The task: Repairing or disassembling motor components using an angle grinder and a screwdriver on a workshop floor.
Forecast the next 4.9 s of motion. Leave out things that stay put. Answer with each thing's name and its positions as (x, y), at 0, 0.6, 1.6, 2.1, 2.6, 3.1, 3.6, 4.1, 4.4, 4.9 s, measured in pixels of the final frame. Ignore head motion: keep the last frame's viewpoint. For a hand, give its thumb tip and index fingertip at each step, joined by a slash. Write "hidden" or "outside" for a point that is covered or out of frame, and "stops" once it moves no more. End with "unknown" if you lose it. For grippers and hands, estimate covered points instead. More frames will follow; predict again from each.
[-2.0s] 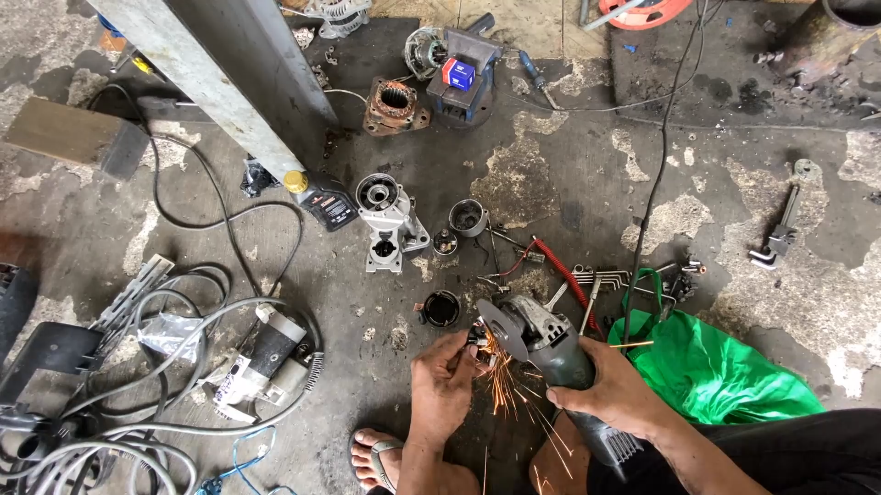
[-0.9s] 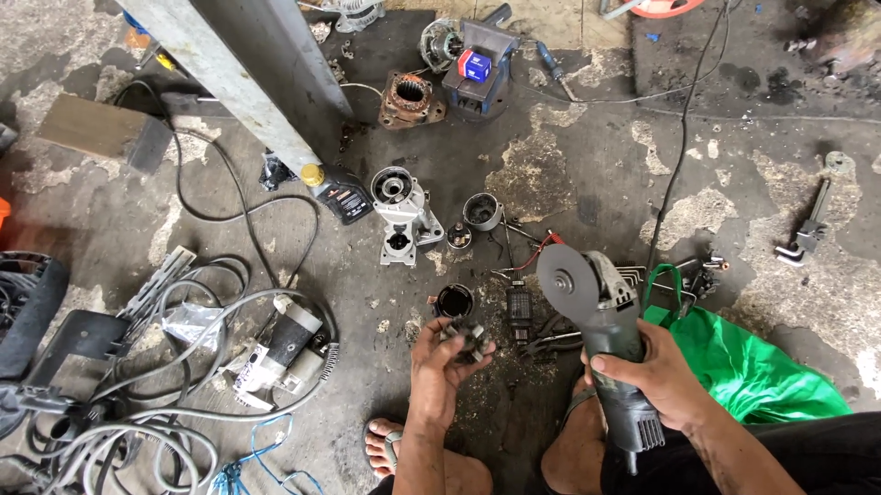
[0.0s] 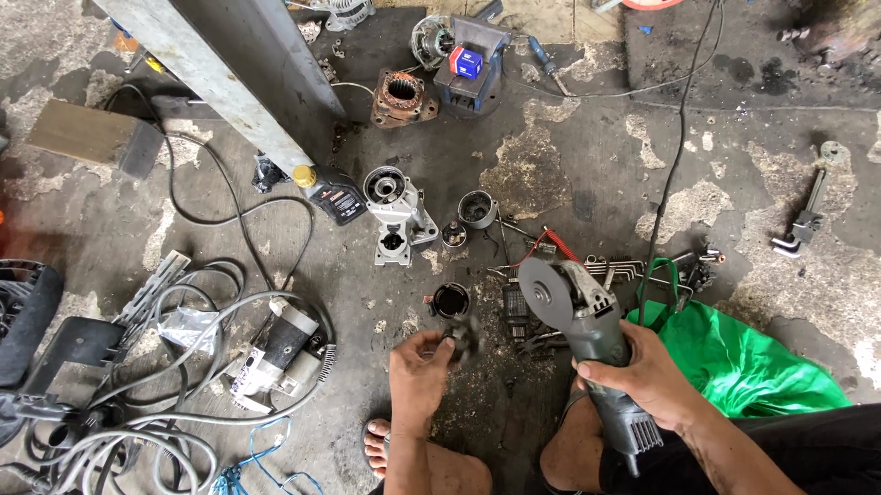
dark green angle grinder: (596, 340) (573, 357) stops
small round metal brush holder: (460, 340) (483, 324) (488, 329) stops
left hand: (450, 345)/(451, 337) (477, 336)/(472, 323) (483, 336)/(476, 324) (480, 339)/(479, 327) (482, 340)/(479, 327) (482, 341)/(481, 329) (482, 341)/(481, 329) (479, 343)/(479, 329) stops
right hand: (582, 375)/(581, 347) (562, 396)/(552, 354) (560, 392)/(553, 351) (560, 392)/(553, 351) (561, 392)/(554, 351) (561, 392)/(556, 353) (561, 393)/(555, 355) stops

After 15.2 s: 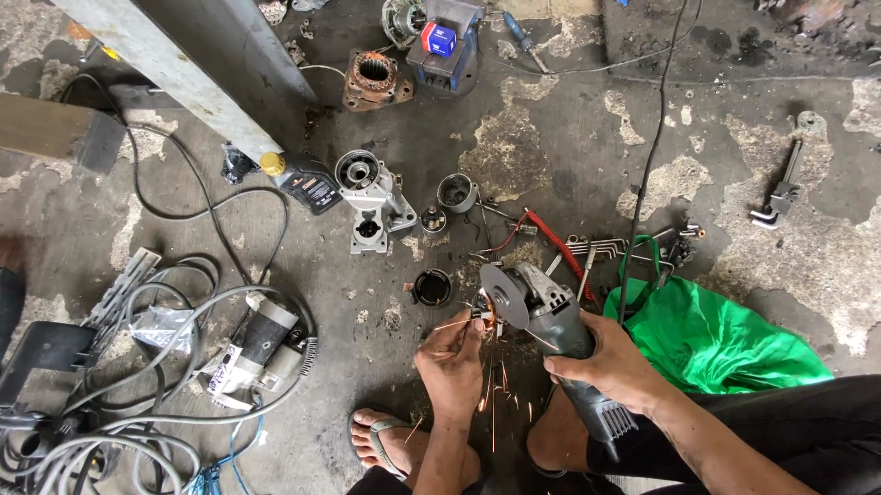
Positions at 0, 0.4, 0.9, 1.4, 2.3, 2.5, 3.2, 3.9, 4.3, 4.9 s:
dark green angle grinder: (560, 336) (562, 334) (805, 180) (717, 167) (627, 239) (631, 238) (717, 204) (743, 196) (777, 214) (754, 220)
small round metal brush holder: (485, 309) (485, 311) (419, 323) (388, 352) stops
blue-handled soldering iron: (523, 41) (523, 41) (523, 41) (523, 41) (523, 41) (523, 41) (523, 41) (523, 41) (523, 41) (539, 30)
left hand: (477, 326)/(470, 312) (476, 328)/(468, 311) (402, 339)/(399, 331) (366, 358)/(360, 359) (610, 266)/(586, 233) (612, 262)/(590, 226) (652, 208)/(634, 181) (633, 162)/(605, 136) (500, 75)/(504, 49) (538, 144)/(543, 147)
right hand: (550, 372)/(543, 336) (554, 373)/(549, 337) (740, 200)/(691, 180) (702, 129)/(668, 126) (616, 190)/(606, 189) (623, 187)/(609, 194) (700, 122)/(696, 117) (722, 105)/(711, 106) (759, 119)/(728, 129) (751, 128)/(713, 135)

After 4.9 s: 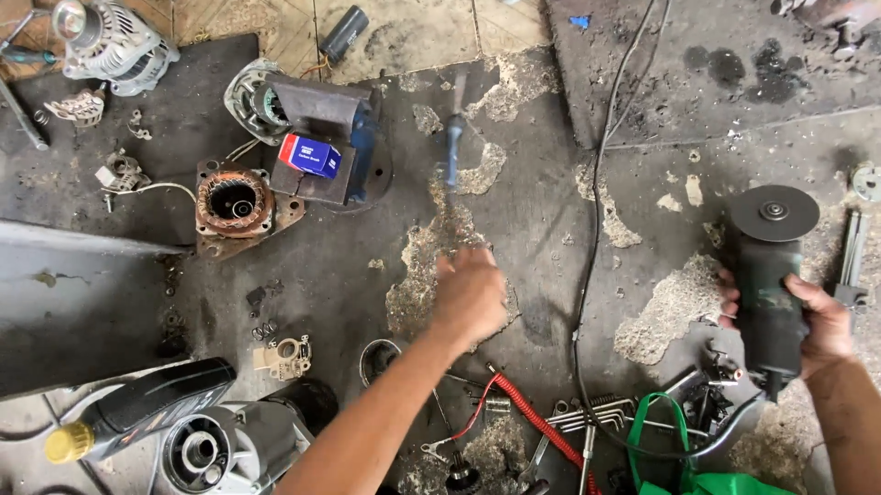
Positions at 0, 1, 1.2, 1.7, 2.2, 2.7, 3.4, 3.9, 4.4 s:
dark green angle grinder: (769, 289) (773, 302) (776, 309) (790, 349) stops
blue-handled soldering iron: (454, 135) (455, 236) (480, 288) (579, 290) (589, 305) outside outside outside outside
small blue and red cardboard box: (310, 155) (310, 155) (310, 155) (310, 155) (343, 164) outside outside outside outside
left hand: (482, 303)/(490, 302) (464, 275)/(453, 283) (503, 342)/(496, 347) (389, 293)/(380, 253) (321, 206)/(309, 158) outside outside outside outside
right hand: (791, 286)/(727, 263) (755, 332)/(777, 315) (724, 337)/(736, 293) (563, 341)/(545, 343) (579, 367)/(564, 361) outside outside outside outside

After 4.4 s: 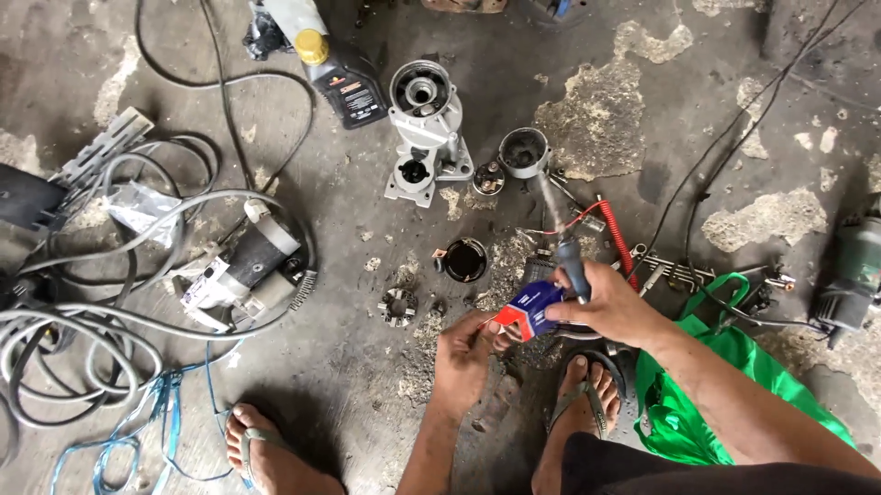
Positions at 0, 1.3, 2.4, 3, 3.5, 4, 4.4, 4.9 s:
small round metal brush holder: (398, 305) (398, 305) (398, 305) (404, 310) (451, 335) (458, 325) (458, 325) hidden
blue-handled soldering iron: (567, 252) (655, 272) (706, 201) (701, 224) (689, 248) (719, 222) (755, 214) (798, 229)
small blue and red cardboard box: (531, 309) (574, 310) (677, 209) (688, 240) (691, 227) stops
bunch of carbon brushes with copper leads: hidden (501, 336) (363, 257) (383, 266) stops
cylindrical motor armature: (537, 271) (537, 271) (537, 271) (537, 271) (537, 271) (540, 268) (594, 201) (635, 144)
left hand: (501, 327)/(511, 318) (486, 314)/(509, 309) (366, 270)/(367, 245) (420, 330)/(412, 294) (463, 347)/(456, 312) (565, 286)/(527, 271) (603, 230)/(590, 232) (617, 182)/(609, 147)
right hand: (552, 321)/(564, 295) (597, 322)/(623, 306) (703, 233)/(724, 232) (697, 255)/(715, 256) (685, 273)/(693, 258) (710, 249)/(727, 247) (742, 246)/(746, 247) (810, 250)/(781, 248)

